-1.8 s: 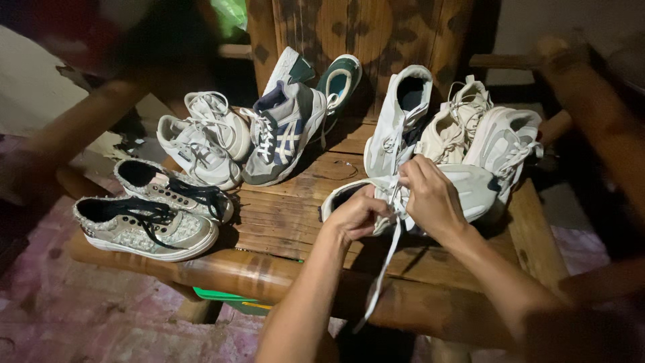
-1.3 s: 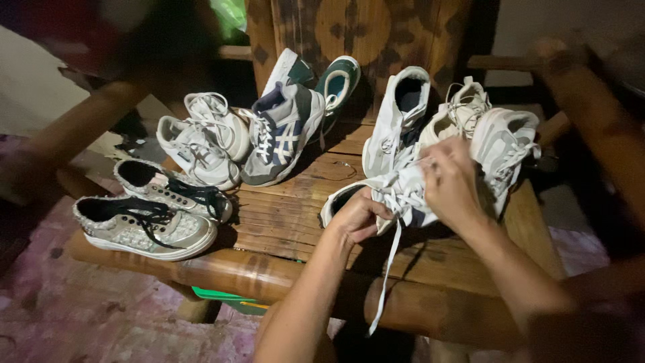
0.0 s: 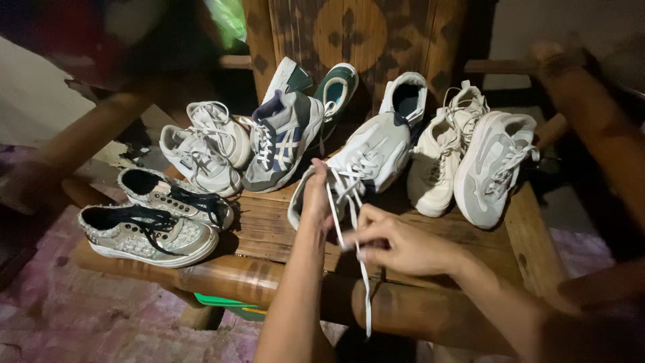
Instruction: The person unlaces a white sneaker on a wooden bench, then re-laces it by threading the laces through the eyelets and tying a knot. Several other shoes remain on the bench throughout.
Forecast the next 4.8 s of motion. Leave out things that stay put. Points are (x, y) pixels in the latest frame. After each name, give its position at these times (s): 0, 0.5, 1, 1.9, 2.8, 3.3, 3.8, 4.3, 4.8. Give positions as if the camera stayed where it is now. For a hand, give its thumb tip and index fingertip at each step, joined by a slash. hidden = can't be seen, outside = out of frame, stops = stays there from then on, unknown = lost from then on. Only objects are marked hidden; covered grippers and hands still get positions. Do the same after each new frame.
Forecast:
white sneaker with navy side patch: (353, 168) (331, 163) (338, 161) (404, 205) (411, 227) (406, 231) (406, 237) (404, 231) (403, 227)
white shoelace: (351, 207) (355, 221) (371, 217) (388, 233) (404, 215) (387, 237) (406, 219) (393, 234) (408, 220)
left hand: (314, 158)/(345, 166) (288, 160)/(312, 160) (294, 155)/(328, 155) (373, 174)/(394, 200) (381, 183)/(404, 198) (381, 183)/(398, 194) (383, 190)/(383, 207) (380, 186)/(399, 202) (378, 192)/(381, 210)
right hand: (360, 260)/(343, 247) (401, 300)/(409, 300) (430, 271)/(429, 287) (403, 214)/(382, 211) (444, 180)/(432, 176) (393, 224)/(390, 217) (438, 188)/(432, 176) (402, 206)/(396, 211) (450, 169)/(441, 164)

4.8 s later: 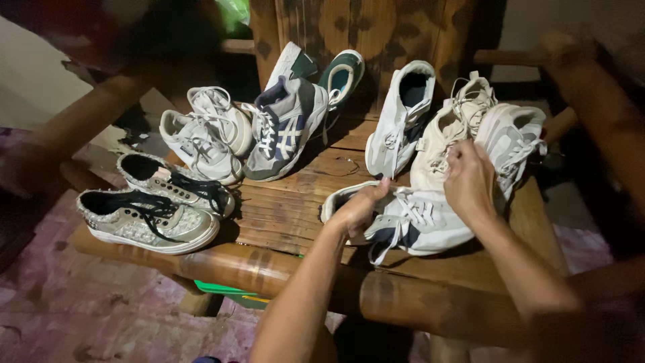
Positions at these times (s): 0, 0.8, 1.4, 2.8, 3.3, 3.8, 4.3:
white sneaker with navy side patch: (405, 219) (386, 178) (354, 157) (295, 142) (379, 179) (396, 212) (398, 211)
white shoelace: (411, 212) (389, 206) (358, 195) (376, 187) (390, 187) (398, 225) (406, 215)
left hand: (382, 183)/(384, 202) (380, 171)/(385, 183) (317, 152)/(337, 162) (262, 151)/(281, 139) (378, 204)/(383, 175) (397, 220)/(396, 214) (386, 208)/(388, 200)
right hand: (457, 161)/(447, 156) (397, 193)/(390, 187) (375, 248)/(378, 246) (440, 231)/(419, 226) (423, 191)/(403, 186) (410, 209)/(397, 213) (410, 199)/(396, 195)

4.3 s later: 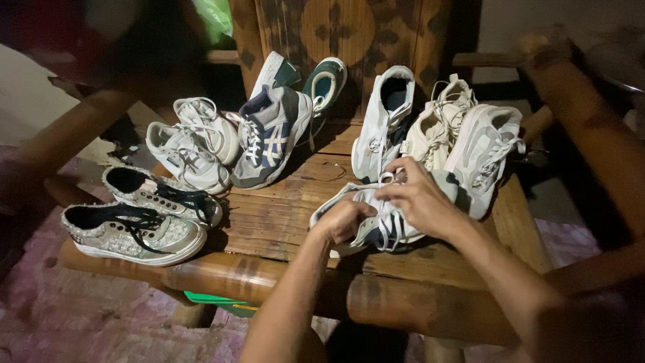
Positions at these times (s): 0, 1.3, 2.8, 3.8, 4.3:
white sneaker with navy side patch: (383, 214) (371, 217) (373, 224) (371, 223) (377, 222)
white shoelace: (389, 217) (389, 237) stops
left hand: (371, 211)/(373, 203) (371, 227)/(377, 211) (372, 227)/(376, 214) (371, 224)/(370, 217) (377, 219)/(376, 212)
right hand: (393, 202)/(379, 198) (389, 215)/(379, 212) (400, 197)/(390, 200) (388, 218)/(384, 213) (404, 194)/(394, 191)

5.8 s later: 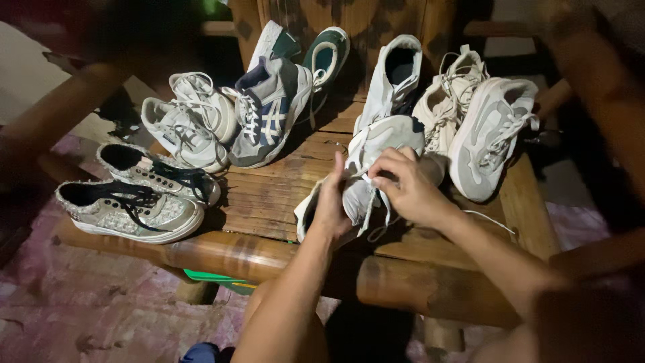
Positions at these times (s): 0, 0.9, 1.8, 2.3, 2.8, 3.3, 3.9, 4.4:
white sneaker with navy side patch: (363, 176) (355, 178) (352, 172) (314, 162) (354, 168) (314, 160) (340, 179) (360, 203)
white shoelace: (375, 197) (369, 204) (367, 199) (353, 214) (359, 189) (346, 216) (352, 201) (373, 205)
left hand: (335, 157)/(370, 161) (360, 167)/(372, 175) (337, 156)/(358, 159) (302, 146)/(320, 146) (342, 159)/(359, 181) (290, 146)/(317, 155) (323, 150)/(344, 169) (362, 169)/(373, 194)
right hand: (370, 182)/(374, 179) (370, 183)/(377, 180) (373, 190)/(372, 192) (378, 259)/(379, 264) (363, 185)/(365, 180) (375, 251)/(377, 252) (376, 180)/(365, 179) (380, 173)/(380, 177)

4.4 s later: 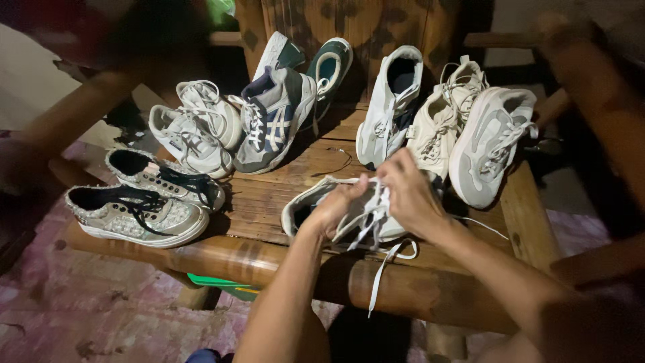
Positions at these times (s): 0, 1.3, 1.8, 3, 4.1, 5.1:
white sneaker with navy side patch: (363, 210) (364, 222) (382, 228) (376, 222) stops
white shoelace: (375, 212) (380, 232) (398, 209) (391, 210) (376, 220) (391, 217)
left hand: (364, 177)/(375, 201) (367, 199)/(371, 213) (382, 213)/(378, 222) (373, 203)/(375, 208) (378, 211)/(381, 212) (391, 235)/(394, 217)
right hand: (382, 180)/(382, 184) (388, 214)/(373, 218) (450, 143)/(438, 143) (470, 155)/(454, 149) (398, 188)/(383, 180) (406, 170)/(396, 165)

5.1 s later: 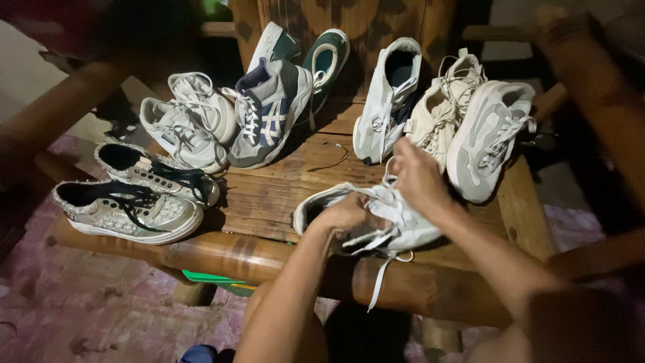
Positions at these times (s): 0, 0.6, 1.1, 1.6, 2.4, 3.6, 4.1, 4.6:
white sneaker with navy side patch: (375, 217) (360, 195) (357, 186) (351, 177) (315, 157) (356, 178) (281, 156) (319, 164)
white shoelace: (389, 212) (376, 210) (374, 203) (357, 195) (341, 204) (382, 251) (352, 222) (382, 217)
left hand: (388, 230)/(391, 212) (369, 176)/(374, 190) (364, 168)/(371, 170) (341, 153)/(349, 172) (286, 146)/(306, 162) (364, 168)/(364, 169) (257, 150)/(277, 161) (300, 150)/(319, 162)
right hand: (404, 165)/(394, 160) (382, 187)/(387, 180) (379, 178)/(380, 170) (359, 189)/(360, 179) (359, 263)/(360, 259) (372, 190)/(372, 184) (417, 270)/(416, 275) (428, 180)/(416, 158)

